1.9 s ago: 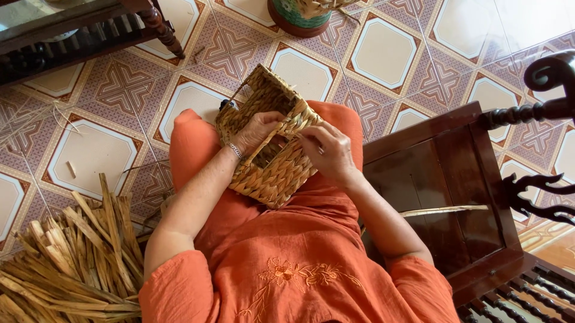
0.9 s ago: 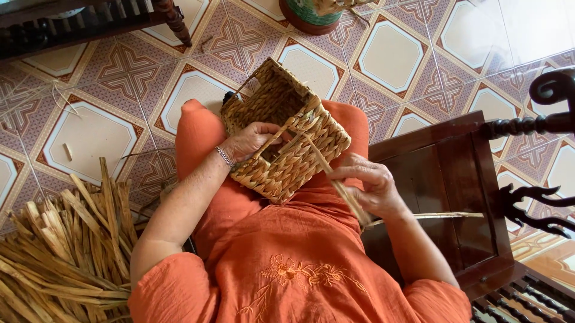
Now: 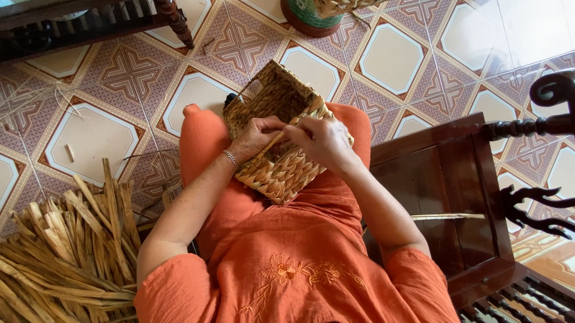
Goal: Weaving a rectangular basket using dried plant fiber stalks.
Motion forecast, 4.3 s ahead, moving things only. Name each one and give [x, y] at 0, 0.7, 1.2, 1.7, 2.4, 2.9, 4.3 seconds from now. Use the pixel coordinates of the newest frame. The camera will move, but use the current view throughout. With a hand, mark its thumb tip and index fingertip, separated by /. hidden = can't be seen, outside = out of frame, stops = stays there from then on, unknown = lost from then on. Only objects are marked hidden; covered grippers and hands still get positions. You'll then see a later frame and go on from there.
dried fiber weaving strand: [287, 133] [302, 141] [303, 141] [303, 140] [306, 136] [306, 133] [307, 164]
left hand: [287, 134]/[291, 129] [285, 129]/[290, 121] [290, 128]/[293, 125] [287, 123]/[291, 121] [292, 133]/[299, 130] [293, 136]/[299, 131] [293, 141]/[283, 139]
right hand: [294, 130]/[300, 135] [312, 155]/[297, 137] [313, 153]/[307, 141] [312, 155]/[302, 143] [308, 151]/[304, 142] [301, 147]/[307, 139] [321, 196]/[322, 196]

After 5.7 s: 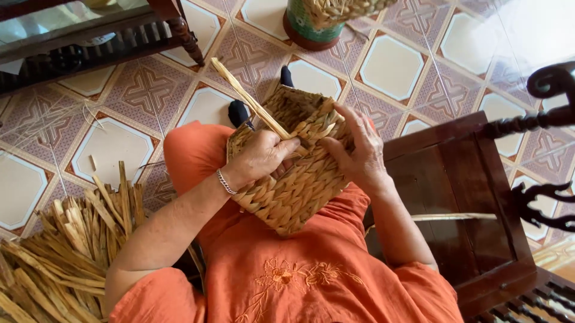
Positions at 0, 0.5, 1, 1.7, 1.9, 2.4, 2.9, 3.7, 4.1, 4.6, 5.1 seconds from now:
woven rectangular basket: [290, 158] [292, 159] [304, 165] stops
dried fiber weaving strand: [253, 102] [271, 97] [319, 118] [326, 151] [314, 143] [290, 140] [296, 136] [302, 145] [302, 149] [304, 149] [320, 179]
left hand: [296, 142]/[298, 150] [297, 130]/[303, 143] [309, 157]/[322, 136] [304, 145]/[311, 138] [302, 137]/[305, 135] [277, 128]/[279, 107] [298, 142]/[303, 142] [308, 165]/[317, 158] [307, 172]/[316, 165] [311, 168]/[321, 162] [306, 157]/[312, 151]
right hand: [323, 141]/[340, 104] [321, 159]/[320, 147] [305, 173]/[317, 148] [322, 180]/[319, 171] [322, 181]/[318, 170] [319, 187]/[320, 175] [317, 186]/[321, 173] [318, 188]/[321, 174] [318, 187]/[322, 174] [318, 187]/[322, 174] [327, 191]/[336, 189]

